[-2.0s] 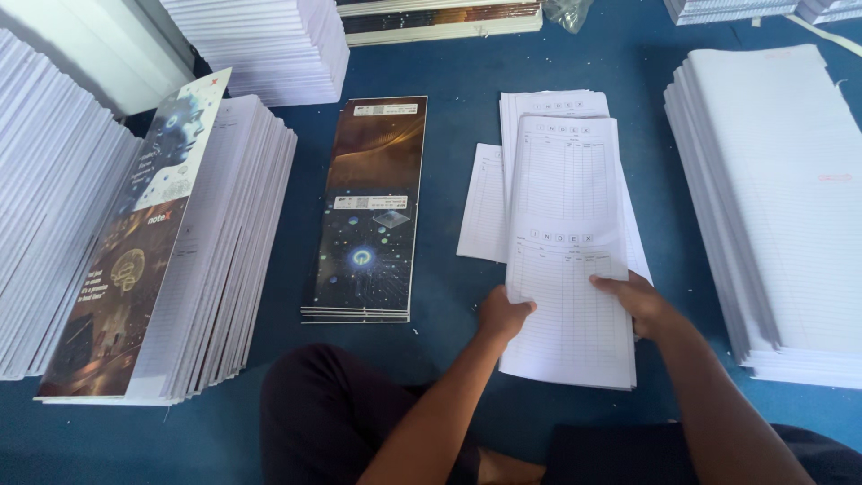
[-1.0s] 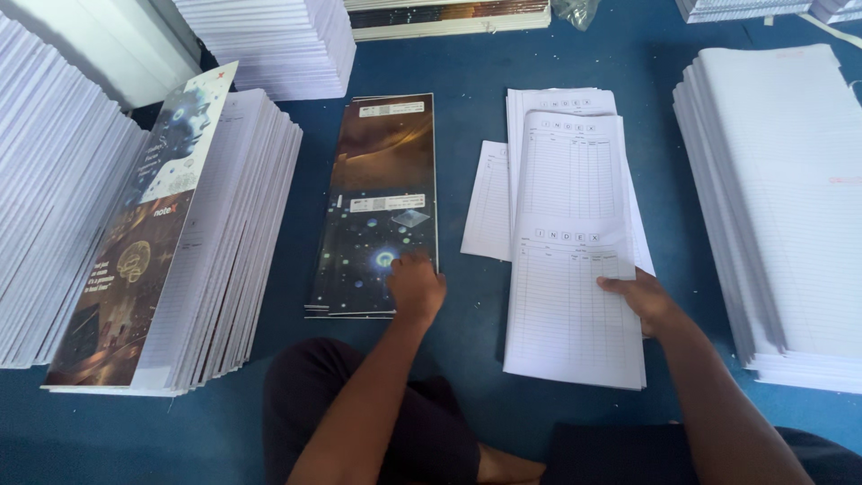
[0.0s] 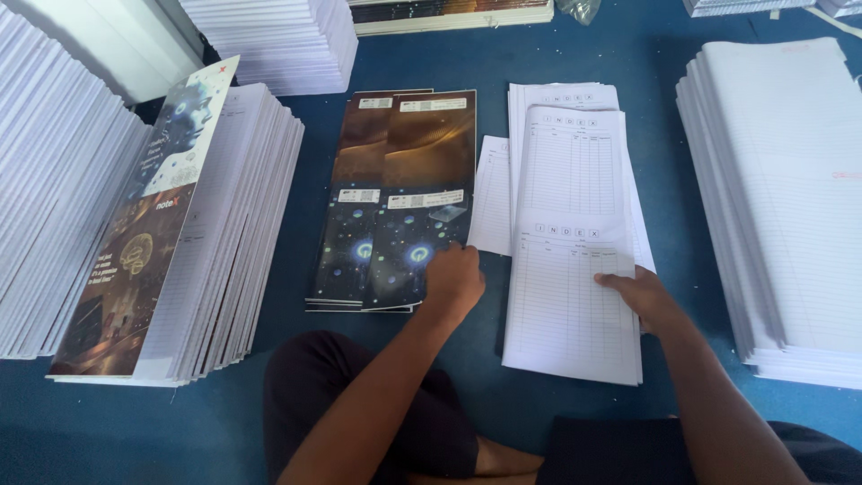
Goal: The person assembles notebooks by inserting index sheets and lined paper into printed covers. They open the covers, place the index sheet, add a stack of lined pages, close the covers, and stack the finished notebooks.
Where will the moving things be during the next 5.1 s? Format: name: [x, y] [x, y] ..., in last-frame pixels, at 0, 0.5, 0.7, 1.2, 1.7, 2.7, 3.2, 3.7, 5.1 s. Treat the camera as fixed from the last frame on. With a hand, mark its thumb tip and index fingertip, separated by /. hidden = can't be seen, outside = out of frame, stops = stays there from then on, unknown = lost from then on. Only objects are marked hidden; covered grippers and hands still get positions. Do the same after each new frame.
printed noteX notebook cover: [423, 199] [424, 197] [417, 203] [408, 186] [376, 151] [381, 84] [451, 171] [461, 194] [470, 216]
left hand: [475, 272]/[468, 265] [451, 252]/[452, 251] [435, 243]/[440, 222] [432, 195]/[433, 193] [439, 172]/[437, 167] [426, 79]/outside [490, 214]/[445, 147] [456, 210]/[452, 192] [460, 238]/[475, 226]
right hand: [597, 278]/[605, 276] [601, 282]/[627, 289] [601, 284]/[640, 292] [559, 260]/[588, 224] [466, 188]/[467, 174] [445, 135]/[445, 131] [465, 111]/[467, 122] [454, 186]/[453, 166] [468, 228]/[480, 218]

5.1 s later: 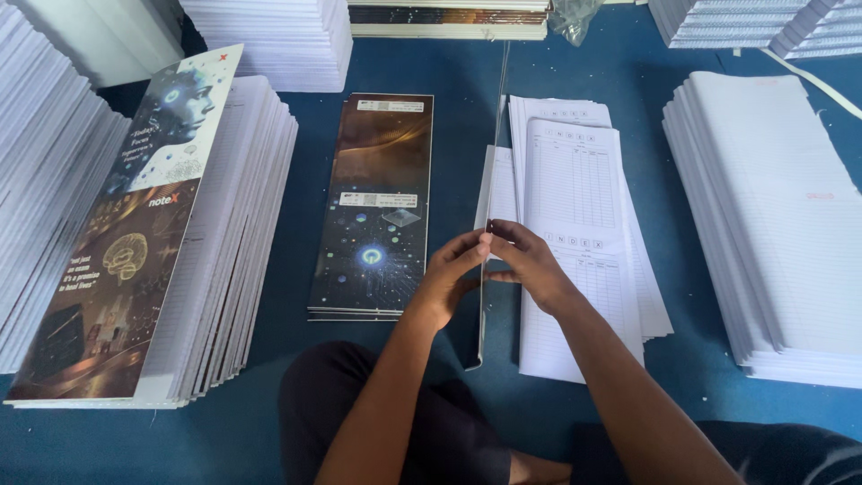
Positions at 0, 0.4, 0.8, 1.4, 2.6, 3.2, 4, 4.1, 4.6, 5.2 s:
bundle of lined pages with index sheet: [576, 248] [576, 248] [576, 248] [576, 248] [583, 254] [584, 252] [584, 250] [586, 250] [586, 249] [630, 230]
printed noteX notebook cover: [488, 222] [495, 222] [495, 223] [488, 227] [468, 237] stops
left hand: [483, 244]/[489, 232] [489, 248]/[492, 236] [486, 252]/[487, 237] [425, 235]/[429, 211] [412, 240]/[413, 220] [416, 240]/[418, 220] [416, 241]/[418, 223] [417, 240]/[419, 222] [419, 239]/[426, 230] [436, 243]/[441, 235]
right hand: [490, 234]/[491, 225] [499, 234]/[496, 233] [500, 236]/[497, 233] [564, 250]/[547, 234] [596, 276]/[625, 282] [596, 277]/[623, 281] [601, 266]/[632, 267] [603, 260]/[623, 265] [603, 254]/[610, 258] [656, 234]/[665, 224]

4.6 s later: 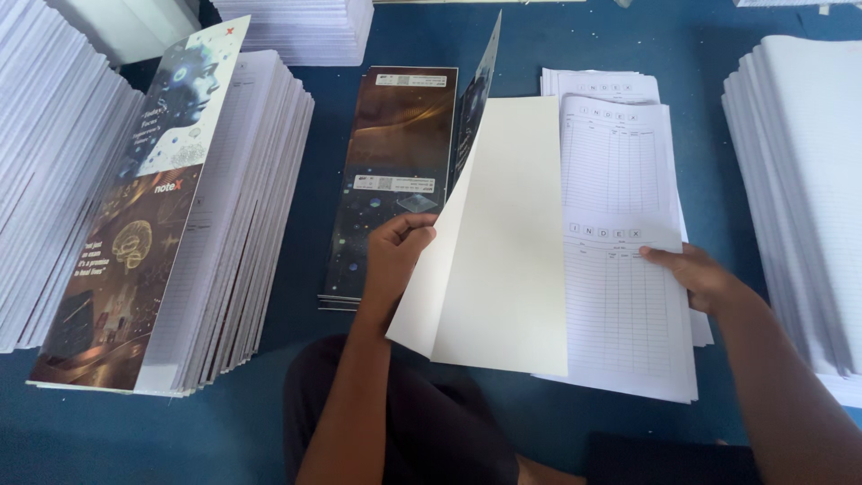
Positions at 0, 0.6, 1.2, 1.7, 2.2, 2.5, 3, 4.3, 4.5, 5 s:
bundle of lined pages with index sheet: [621, 242] [676, 226] [614, 229] [626, 229] [625, 213] [629, 204] hidden hidden hidden hidden
printed noteX notebook cover: [488, 229] [489, 229] [534, 213] [554, 230] [552, 221] [558, 213] [563, 216] [566, 212] [567, 209] [575, 203]
left hand: [432, 231]/[440, 221] [451, 235]/[457, 226] [565, 263]/[562, 245] [527, 262]/[513, 235] [486, 241]/[480, 220] [487, 237]/[481, 214] [492, 237]/[487, 213] [497, 237]/[491, 214] [497, 236]/[491, 215] [511, 238]/[500, 211]
right hand: [640, 249]/[648, 253] [706, 232]/[717, 219] [634, 240]/[634, 225] [611, 248]/[607, 232] [607, 252]/[603, 234] [608, 251]/[604, 231] [609, 259]/[605, 228] [606, 258]/[603, 241] [607, 258]/[603, 241] [614, 260]/[612, 241]

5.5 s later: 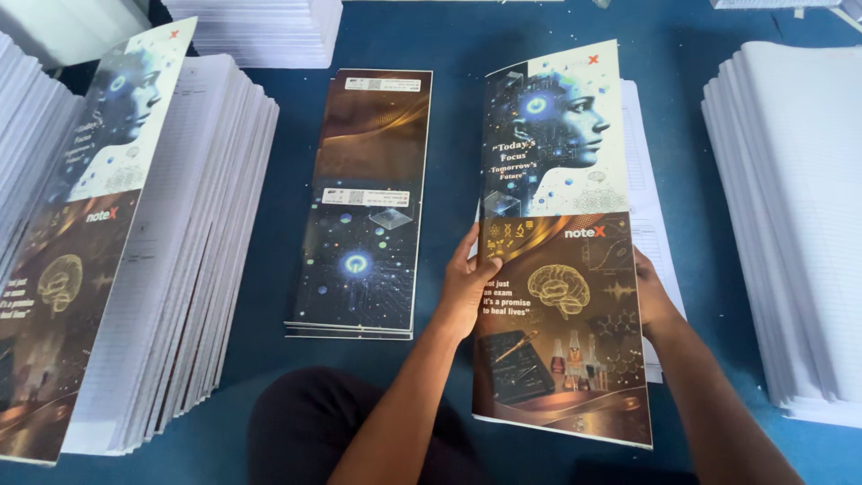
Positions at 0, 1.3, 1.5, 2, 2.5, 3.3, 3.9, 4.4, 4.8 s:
printed noteX notebook cover: [558, 226] [553, 243] [551, 245] [550, 251] [492, 214] [214, 185] [70, 222] [97, 242] [104, 233]
left hand: [500, 261]/[480, 227] [516, 292]/[496, 244] [517, 295]/[496, 248] [515, 300]/[496, 247] [441, 251]/[432, 189] [108, 242]/[109, 155] outside [13, 308]/[10, 240] [32, 293]/[34, 237]
right hand: [599, 269]/[595, 247] [587, 260]/[584, 251] [583, 262]/[583, 255] [579, 272]/[579, 263] [529, 227]/[525, 214] [264, 206]/[270, 191] [104, 264]/[115, 230] [139, 286]/[140, 257] [148, 277]/[155, 250]

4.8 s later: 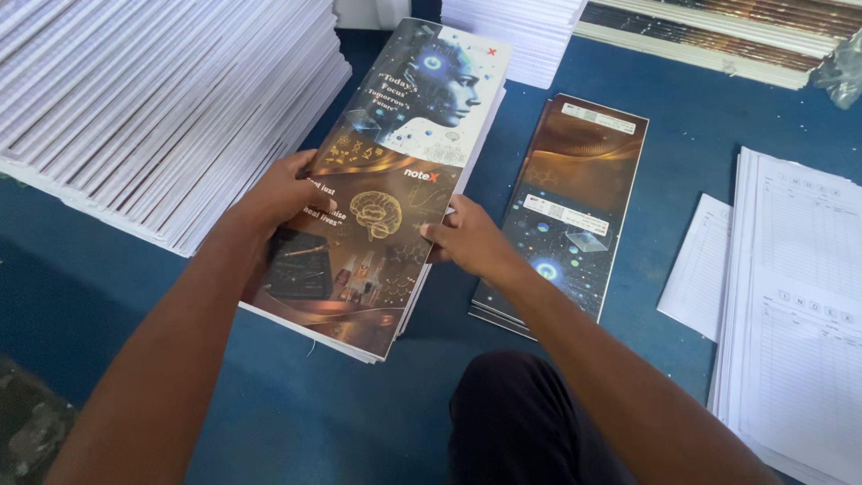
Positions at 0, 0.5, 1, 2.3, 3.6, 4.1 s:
printed noteX notebook cover: [387, 178] [386, 175] [387, 173] [377, 150] stops
stack of printed notebook covers: [563, 216] [563, 216] [563, 216] [562, 221] [585, 226] [662, 219]
left hand: [331, 207]/[337, 164] [333, 209]/[324, 190] [323, 212]/[314, 190] [506, 265]/[485, 251] [547, 263]/[547, 245] [701, 234]/[712, 223]
right hand: [424, 227]/[424, 205] [419, 232]/[434, 212] [416, 238]/[438, 222] [576, 329]/[588, 291] [593, 362]/[607, 308] [740, 321]/[731, 309]

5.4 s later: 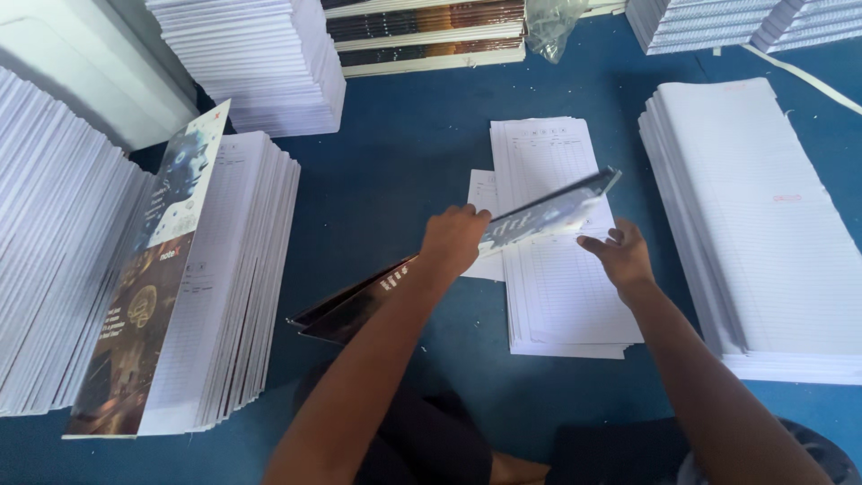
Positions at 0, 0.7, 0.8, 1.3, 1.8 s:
stack of printed notebook covers: [451, 256] [454, 254] [453, 253] [431, 238] [414, 224]
left hand: [468, 234]/[482, 223] [422, 268]/[409, 238] [418, 268]/[413, 237] [401, 241]/[402, 218] [387, 229]/[384, 215]
right hand: [579, 240]/[618, 221] [542, 277]/[549, 264] [536, 281]/[542, 268] [509, 284]/[514, 267] [440, 292]/[443, 295]

